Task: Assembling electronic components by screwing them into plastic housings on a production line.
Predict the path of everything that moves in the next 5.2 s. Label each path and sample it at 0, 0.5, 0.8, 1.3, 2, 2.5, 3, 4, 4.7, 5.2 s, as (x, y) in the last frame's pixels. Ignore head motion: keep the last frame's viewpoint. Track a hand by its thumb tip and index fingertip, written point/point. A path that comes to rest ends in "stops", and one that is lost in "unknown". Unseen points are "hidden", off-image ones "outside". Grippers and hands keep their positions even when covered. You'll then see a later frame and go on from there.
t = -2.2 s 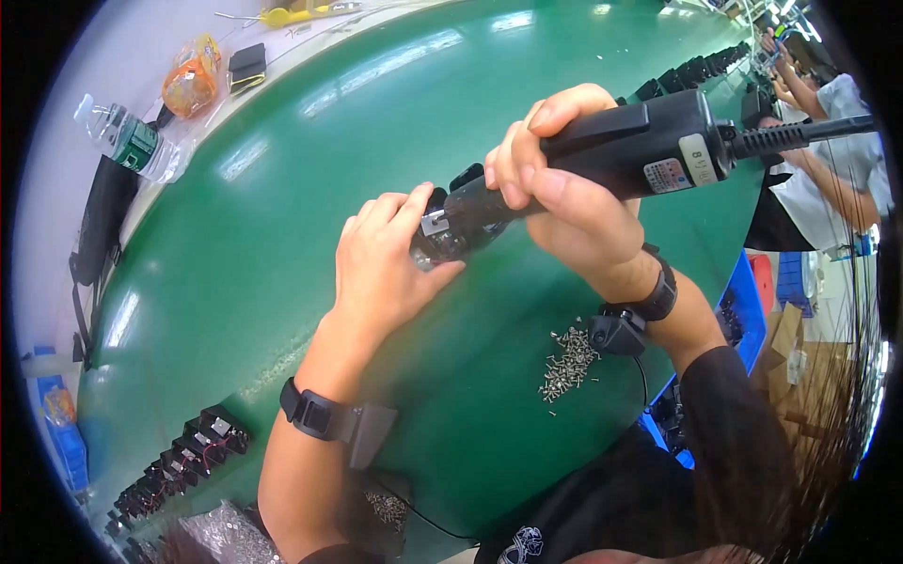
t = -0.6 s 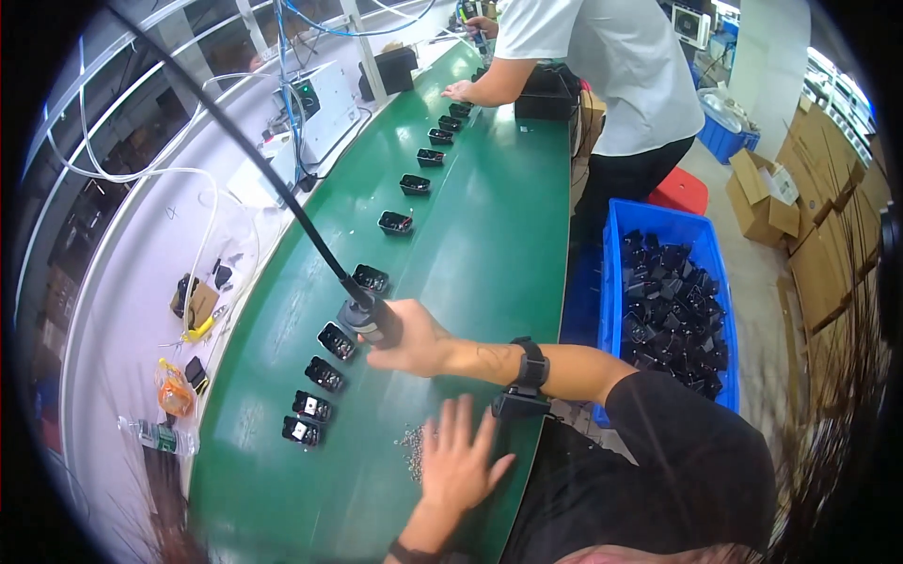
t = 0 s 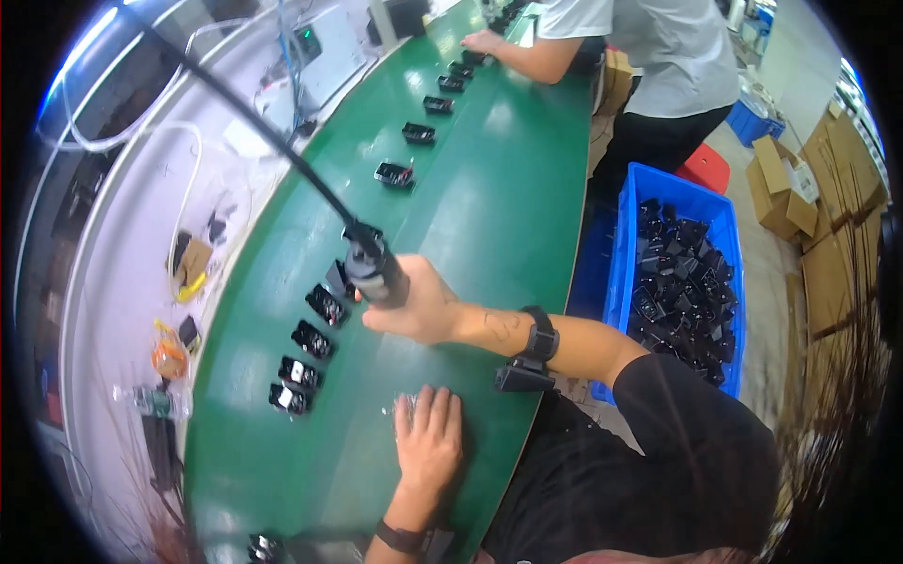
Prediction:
black electric screwdriver: (375, 271) (397, 297) (330, 402) (323, 406) (291, 450) (248, 419) (264, 344) (266, 335) (405, 264) (344, 292)
black housing with metal plate: (299, 374) (299, 374) (299, 374) (299, 374) (299, 374) (299, 374) (298, 386) (299, 395) (269, 419) (260, 434)
left hand: (454, 422)/(453, 399) (398, 422)/(389, 424) (323, 445)/(315, 433) (317, 451)/(329, 442) (302, 457)/(314, 450) (382, 469)/(374, 459) (323, 404)/(276, 375) (320, 400)/(286, 377) (284, 424)/(248, 405) (352, 335)/(299, 302)
right hand: (366, 320)/(362, 295) (376, 314)/(362, 282) (356, 366)/(331, 327) (325, 370)/(307, 340) (322, 459)/(302, 394) (289, 440)/(258, 388) (259, 374)/(240, 348) (262, 371)/(249, 350) (383, 307)/(359, 265) (384, 257)/(362, 233)

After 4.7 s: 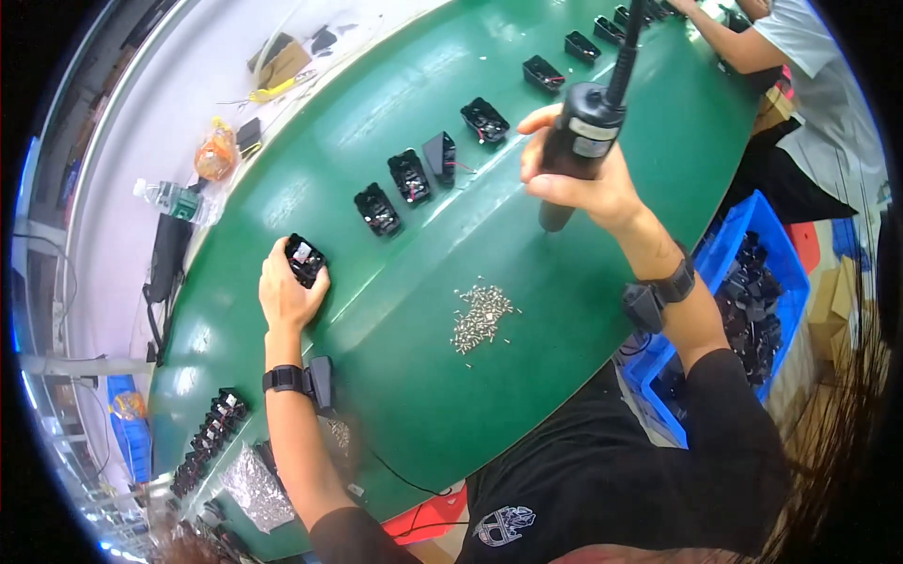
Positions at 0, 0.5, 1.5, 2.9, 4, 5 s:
black electric screwdriver: (577, 152) (491, 151) stops
black housing with metal plate: (305, 259) (284, 281) stops
black plastic housing: (377, 209) (398, 171) (457, 139) (431, 229) hidden (599, 125)
black plastic housing: (409, 176) (435, 160) (475, 136) (462, 205) hidden (617, 120)
black plastic housing: (442, 158) (463, 142) (502, 117) (620, 95) (627, 79) (627, 79)
black plastic housing: (484, 121) (484, 121) hidden (629, 98) (664, 94) (664, 94)
black plastic housing: hidden hidden hidden hidden (640, 123) (661, 131)
left hand: (319, 270)/(286, 237) (443, 201)/(400, 142) (462, 161)/(440, 118) (479, 227)/(411, 183) (621, 143)/(606, 98) (653, 208)/(684, 170)
right hand: (533, 185)/(522, 127) (531, 135)/(513, 101) (484, 138)/(492, 113) (623, 99)/(628, 90) (634, 127)/(655, 93) (644, 139)/(673, 104)

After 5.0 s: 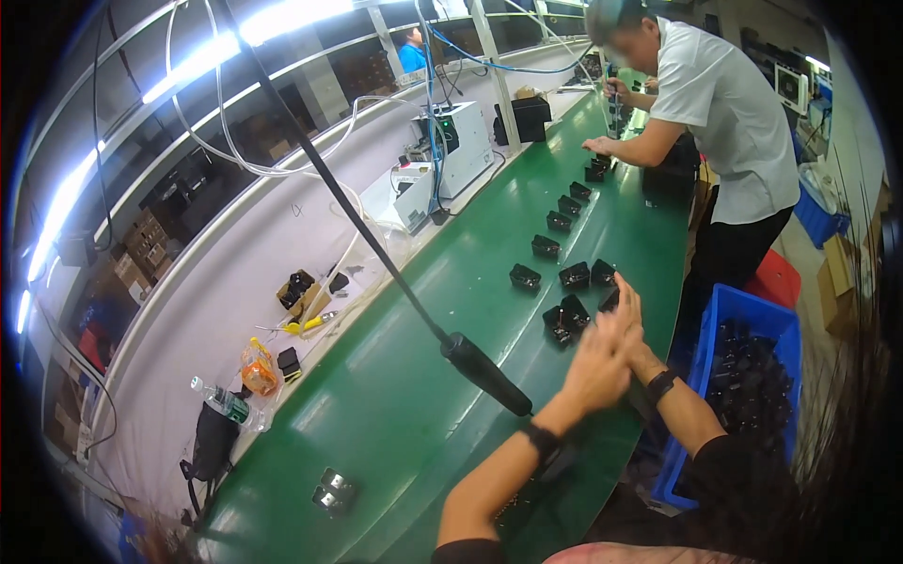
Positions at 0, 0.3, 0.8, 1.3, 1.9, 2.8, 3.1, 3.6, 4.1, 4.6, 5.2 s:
left hand: (616, 367)/(627, 330) (539, 420)/(527, 427) (497, 382)/(483, 383) (487, 377)/(476, 382) (485, 379)/(476, 384) (490, 382)/(482, 386) (487, 380)/(480, 385) (489, 380)/(481, 386) (488, 381)/(481, 386) (485, 381)/(479, 386) (479, 374)/(470, 379)
right hand: (599, 312)/(611, 273) (602, 323)/(601, 280) (600, 324)/(599, 288) (603, 316)/(608, 286) (602, 313)/(609, 290) (615, 299)/(621, 280) (614, 301)/(617, 279) (626, 296)/(622, 285) (620, 297)/(616, 283) (617, 303)/(611, 288) (608, 304)/(618, 285)

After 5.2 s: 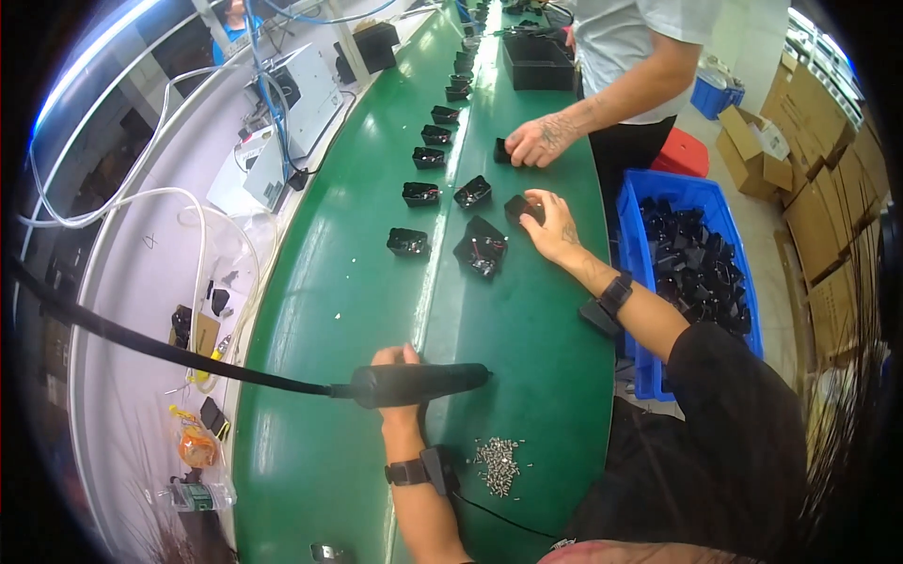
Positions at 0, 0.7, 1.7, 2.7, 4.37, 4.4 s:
left hand: (408, 346)/(401, 354) (396, 347)/(385, 348) (405, 347)/(379, 331) (406, 347)/(383, 330) (395, 351)/(353, 338) (394, 350)/(353, 337)
right hand: (524, 219)/(529, 195) (541, 312)/(535, 268) (614, 313)/(592, 300) (613, 298)/(600, 287) (475, 318)/(466, 300) (465, 309)/(456, 293)

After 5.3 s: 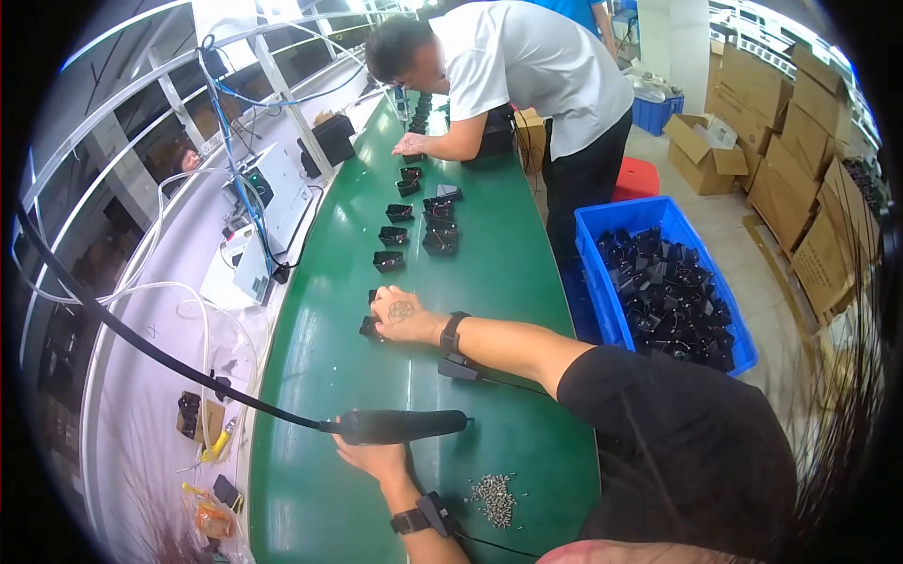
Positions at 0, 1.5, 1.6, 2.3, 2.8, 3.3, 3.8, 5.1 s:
black plastic housing: (371, 329) (367, 335) (366, 337) (366, 337) (368, 338) (369, 340) (371, 345) (374, 348)
black plastic housing: (375, 298) (366, 315) (364, 318) (362, 317) (365, 318) (366, 320) (366, 324) (369, 327)

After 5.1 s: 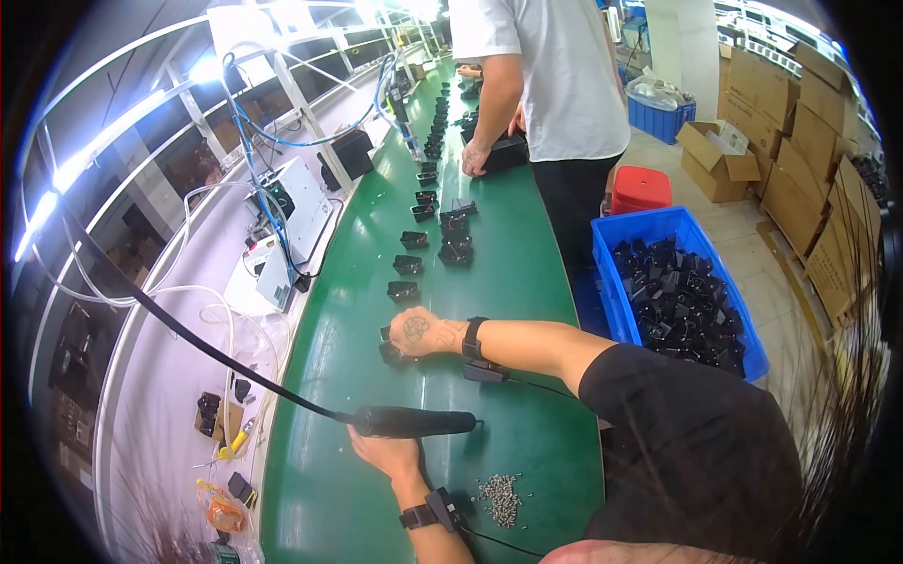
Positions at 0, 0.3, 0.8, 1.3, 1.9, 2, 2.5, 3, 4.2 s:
black plastic housing: (391, 352) (396, 347) (438, 312) (439, 316) (440, 312) (439, 313) (445, 311) (442, 310) (439, 299)
black plastic housing: (387, 333) (390, 327) (437, 291) (438, 295) (440, 290) (439, 291) (447, 284) (449, 289) (437, 279)
right hand: (395, 345)/(402, 341) (403, 336)/(411, 332) (443, 303)/(451, 301) (449, 308)/(457, 305) (450, 306)/(451, 302) (449, 307)/(450, 303) (443, 313)/(439, 297) (452, 330)/(444, 300) (445, 311)/(438, 285)

